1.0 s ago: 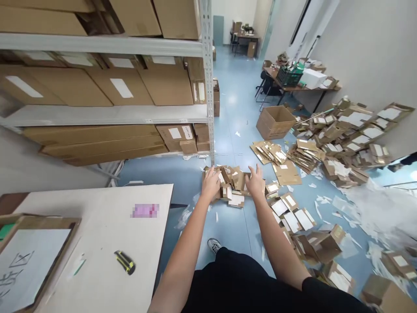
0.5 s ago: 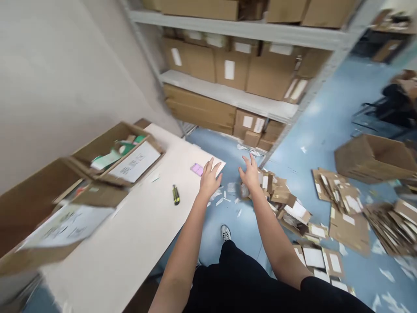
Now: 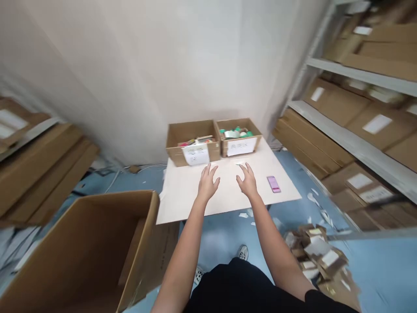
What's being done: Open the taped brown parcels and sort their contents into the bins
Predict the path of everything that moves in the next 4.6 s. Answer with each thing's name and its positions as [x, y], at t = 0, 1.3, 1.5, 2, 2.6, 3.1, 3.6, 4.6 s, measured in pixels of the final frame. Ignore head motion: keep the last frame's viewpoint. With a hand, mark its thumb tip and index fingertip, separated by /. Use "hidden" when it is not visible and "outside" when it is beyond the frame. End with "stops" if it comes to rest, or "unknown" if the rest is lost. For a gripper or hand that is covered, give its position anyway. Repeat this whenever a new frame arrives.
small brown parcel with white label: hidden [150, 261] [150, 261] [151, 256] [164, 258] [136, 256] [71, 258] [199, 192]
left hand: [218, 178]/[217, 167] [70, 267]/[61, 264] [106, 265]/[99, 265] [148, 258]/[143, 261] [161, 266]/[152, 273] [132, 267]/[127, 273] [62, 276]/[51, 279] unknown
right hand: [238, 176]/[239, 166] [91, 239]/[80, 235] [110, 242]/[101, 241] [148, 246]/[143, 247] [164, 250]/[161, 248] [141, 244]/[138, 243] [95, 237]/[87, 235] [205, 189]/[209, 181]

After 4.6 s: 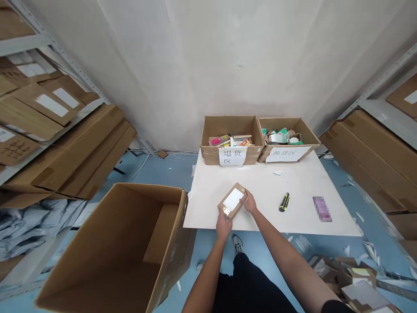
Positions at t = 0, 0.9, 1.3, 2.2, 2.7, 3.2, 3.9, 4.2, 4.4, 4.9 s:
small brown parcel with white label: [233, 201] [235, 191] stops
brown parcel with shiny tape: [184, 247] [184, 247] [184, 247] [184, 247] [183, 247] [184, 244] [129, 240] [136, 213] [173, 196] [207, 191]
right hand: [240, 199]/[244, 189] [212, 181]/[211, 171] [158, 202]/[155, 189] [159, 234]/[156, 229] [182, 235]/[180, 232] [185, 237]/[180, 232] [136, 223]/[133, 223] [151, 203]/[147, 199] [189, 193]/[186, 188] [221, 186]/[218, 174]

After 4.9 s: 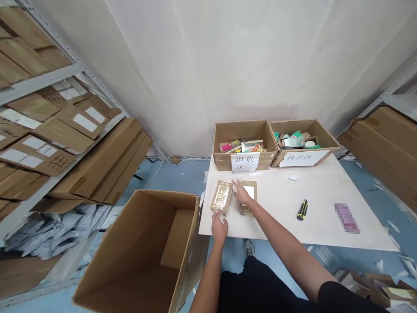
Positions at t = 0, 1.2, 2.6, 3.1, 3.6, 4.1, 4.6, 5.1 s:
small brown parcel with white label: [248, 197] [260, 195] [263, 199] stops
black and yellow utility knife: [302, 210] [302, 205] [258, 189] [276, 213] [288, 210] [285, 197] [290, 217] [290, 222]
left hand: [223, 220]/[222, 210] [259, 204]/[255, 190] [262, 209]/[257, 191] [262, 208]/[258, 191] [264, 207]/[259, 192] [267, 209]/[260, 199] [271, 208]/[273, 197] [271, 207]/[272, 196]
right hand: [235, 193]/[232, 181] [305, 202]/[306, 194] [262, 192]/[259, 185] [277, 220]/[272, 210] [285, 211]/[292, 205] [280, 198]/[290, 194] [291, 207]/[292, 214] [288, 211]/[291, 218]

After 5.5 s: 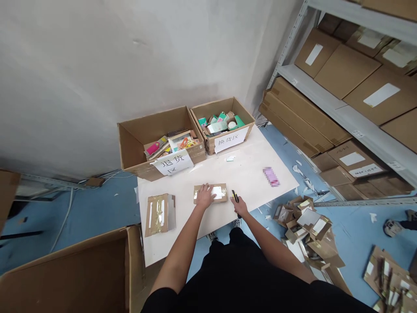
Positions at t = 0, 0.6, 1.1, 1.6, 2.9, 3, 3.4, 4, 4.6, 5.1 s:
small brown parcel with white label: [210, 194] [214, 195] [206, 198] [207, 197] [207, 199] [207, 198] [207, 198] [213, 194] [202, 198] [196, 193]
black and yellow utility knife: [236, 202] [227, 178] [224, 177] [228, 192] [232, 195] [230, 193] [229, 198] [229, 182] [223, 198] [213, 196]
left hand: [214, 194]/[212, 186] [205, 202]/[209, 191] [210, 205]/[205, 194] [212, 204]/[210, 191] [213, 205]/[211, 192] [213, 204]/[211, 192] [213, 204]/[211, 192] [213, 202]/[208, 194] [197, 204]/[192, 200] [194, 204]/[188, 198]
right hand: [231, 197]/[234, 202] [219, 182]/[227, 180] [218, 182]/[224, 180] [224, 188]/[228, 198] [230, 192]/[233, 199] [229, 191]/[231, 197] [227, 194]/[231, 201] [221, 185]/[227, 185] [221, 188]/[221, 194] [208, 189]/[212, 194]

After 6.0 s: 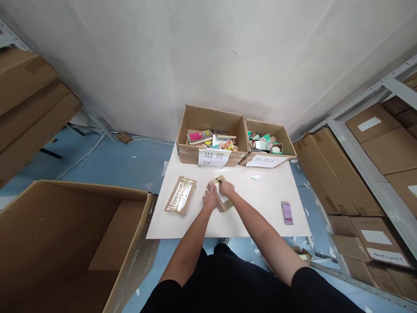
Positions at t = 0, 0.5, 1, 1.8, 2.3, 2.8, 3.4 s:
black and yellow utility knife: [220, 183] [236, 209] [236, 218] [242, 210] [242, 212] [239, 214] [235, 216]
left hand: [220, 202]/[217, 186] [221, 201]/[217, 185] [219, 198]/[220, 181] [221, 204]/[223, 194] [220, 205]/[223, 195] [218, 196]/[218, 188] [219, 206]/[229, 195]
right hand: [219, 186]/[220, 185] [234, 214]/[236, 214] [237, 209]/[236, 211] [242, 199]/[243, 207] [241, 203]/[242, 214] unknown

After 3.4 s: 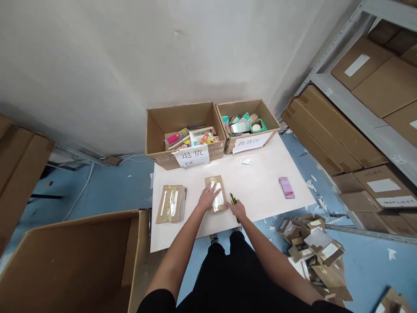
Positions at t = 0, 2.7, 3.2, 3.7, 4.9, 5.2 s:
small brown parcel with white label: [216, 194] [218, 200] [223, 199] [224, 199] [226, 197] [226, 187]
black and yellow utility knife: [235, 205] [243, 188] stops
teal and pink product pack: hidden hidden hidden [225, 197] [226, 198] [225, 188]
left hand: [213, 203]/[221, 189] [216, 202]/[208, 199] [216, 200]/[217, 203] [213, 201]/[207, 194] [230, 215]/[227, 213] [230, 205]/[228, 203]
right hand: [226, 200]/[233, 201] [224, 199]/[229, 192] [221, 194]/[227, 181] unknown

